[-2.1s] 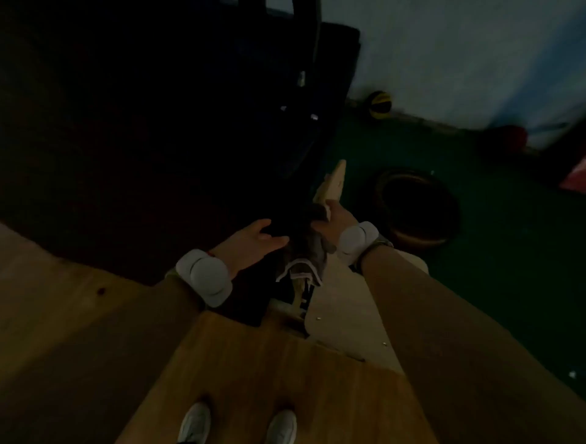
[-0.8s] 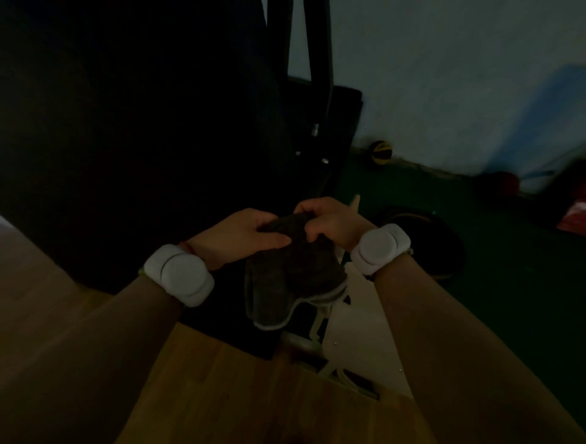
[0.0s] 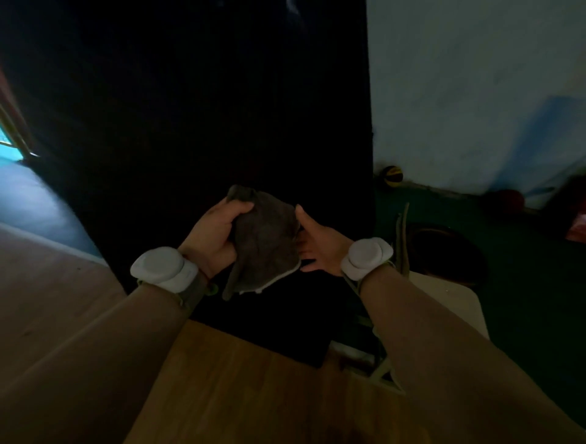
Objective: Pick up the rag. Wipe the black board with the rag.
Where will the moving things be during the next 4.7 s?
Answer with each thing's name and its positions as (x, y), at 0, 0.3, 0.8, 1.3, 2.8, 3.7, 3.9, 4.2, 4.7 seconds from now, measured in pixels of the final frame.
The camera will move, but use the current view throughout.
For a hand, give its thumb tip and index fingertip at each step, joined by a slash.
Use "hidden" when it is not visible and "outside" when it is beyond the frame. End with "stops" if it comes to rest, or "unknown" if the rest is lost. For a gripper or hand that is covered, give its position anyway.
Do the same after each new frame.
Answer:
gray-brown rag with light trim: (264, 241) (258, 249) (282, 215) (262, 200) (248, 219) (272, 181) (290, 180) (342, 204) (355, 202)
left hand: (254, 204)/(261, 193) (245, 204)/(257, 192) (254, 201)/(242, 171) (247, 192)/(251, 157) (249, 211)/(265, 206) (279, 201)/(290, 192) (284, 191)/(288, 171) (284, 191)/(298, 163) (303, 219)/(325, 190)
right hand: (294, 207)/(281, 236) (281, 215)/(275, 212) (298, 197)/(293, 201) (282, 192)/(277, 192) (286, 194)/(302, 197) (292, 194)/(306, 178) (307, 193)/(320, 181) (352, 217)/(377, 214) (362, 222)/(376, 210)

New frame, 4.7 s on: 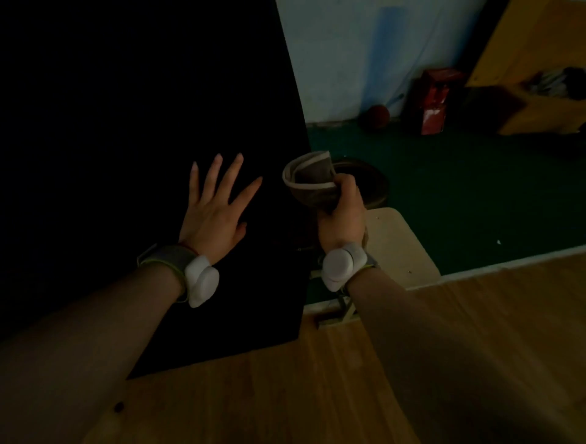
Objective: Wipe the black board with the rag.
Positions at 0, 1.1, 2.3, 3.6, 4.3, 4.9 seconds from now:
gray-brown rag with light trim: (316, 186) (285, 212) (285, 213) (272, 251) (270, 219) (270, 252)
left hand: (242, 223)/(256, 177) (231, 228)/(242, 185) (227, 223)/(237, 187) (217, 228)/(226, 192) (214, 228)/(224, 193) (211, 229)/(225, 197)
right hand: (316, 200)/(325, 180) (287, 221)/(283, 202) (288, 223)/(281, 204) (271, 262)/(264, 248) (272, 226)/(265, 208) (263, 257)/(257, 242)

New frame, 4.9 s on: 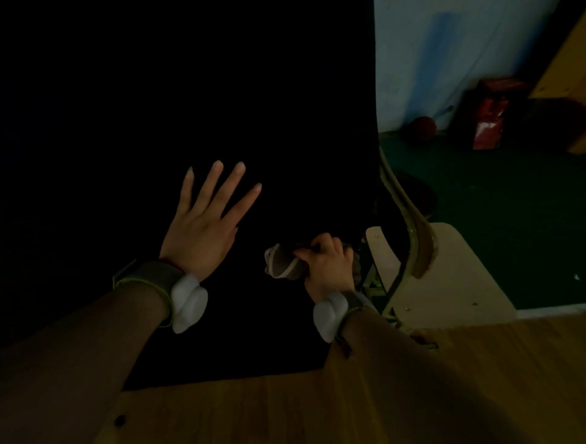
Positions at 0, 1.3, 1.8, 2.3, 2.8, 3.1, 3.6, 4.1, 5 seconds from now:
gray-brown rag with light trim: (306, 260) (323, 26) (315, 135) (333, 31) (304, 114) (298, 160) (290, 166) (284, 206) (278, 217)
left hand: (235, 223)/(256, 179) (214, 124)/(189, 16) (222, 141)/(199, 43) (219, 139)/(194, 47) (206, 144)/(189, 53) (207, 180)/(190, 103) (215, 200)/(193, 139) (213, 221)/(198, 168) (214, 230)/(204, 183)
right hand: (297, 266)/(291, 247) (351, 67)/outside (309, 141)/(305, 122) (364, 57)/outside (307, 133)/(296, 96) (291, 178)/(285, 147) (306, 175)/(301, 142) (275, 212)/(274, 195) (275, 222)/(270, 204)

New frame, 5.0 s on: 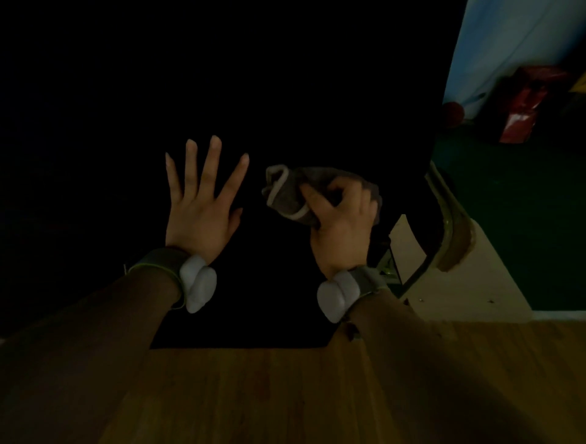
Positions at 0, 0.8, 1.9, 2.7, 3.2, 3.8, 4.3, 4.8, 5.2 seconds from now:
gray-brown rag with light trim: (317, 194) (303, 220) outside outside (388, 22) outside (358, 45) (346, 81) hidden
left hand: (246, 202)/(241, 150) (237, 204)/(237, 150) outside outside outside outside outside outside unknown
right hand: (314, 199)/(309, 179) (315, 230)/(309, 205) outside outside (394, 26)/outside outside (344, 54)/(326, 18) (360, 43)/(323, 20) unknown

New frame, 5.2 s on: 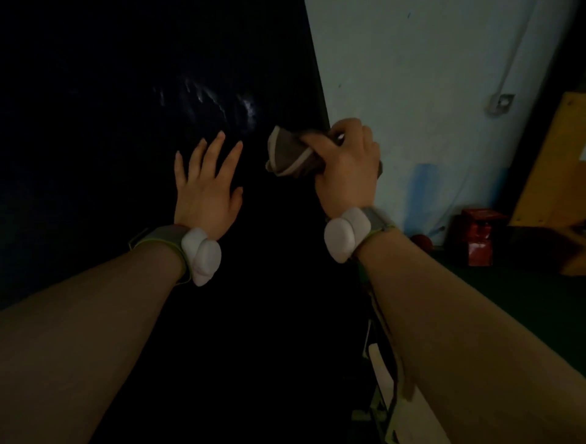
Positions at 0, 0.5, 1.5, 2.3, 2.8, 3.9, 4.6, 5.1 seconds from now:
gray-brown rag with light trim: (309, 154) (307, 200) (294, 124) (295, 231) (296, 278) (289, 309) (287, 298) (286, 328)
left hand: (238, 187)/(236, 142) (233, 182)/(229, 135) (214, 160)/(204, 109) (240, 232)/(225, 181) (244, 250)/(224, 203) (240, 295)/(224, 257) (237, 301)/(223, 269) (238, 326)/(226, 291)
right hand: (327, 161)/(307, 136) (304, 204)/(291, 187) (299, 132)/(284, 104) (289, 245)/(281, 228) (286, 287)/(280, 268) (281, 309)/(278, 294) (283, 298)/(284, 286) (279, 331)/(279, 317)

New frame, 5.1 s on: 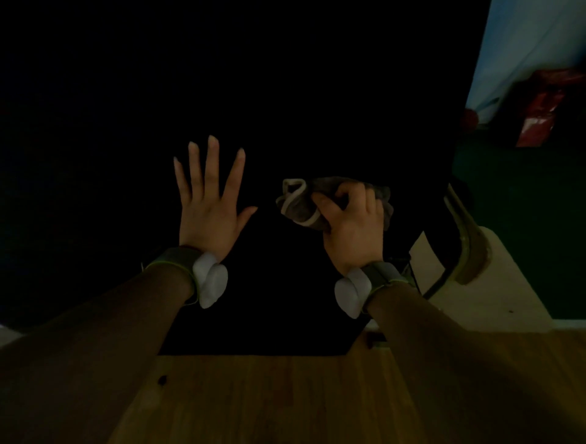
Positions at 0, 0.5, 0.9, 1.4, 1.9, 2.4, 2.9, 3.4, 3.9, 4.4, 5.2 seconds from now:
gray-brown rag with light trim: (330, 202) (322, 247) (325, 259) (309, 255) (329, 155) outside hidden hidden outside hidden hidden
left hand: (259, 200)/(237, 147) (261, 202)/(239, 152) (259, 204)/(238, 154) (244, 200)/(233, 148) (239, 107)/(219, 2) outside unknown
right hand: (321, 205)/(319, 188) (314, 262)/(311, 242) (308, 264)/(306, 241) (310, 255)/(302, 227) (346, 154)/(329, 112) outside unknown

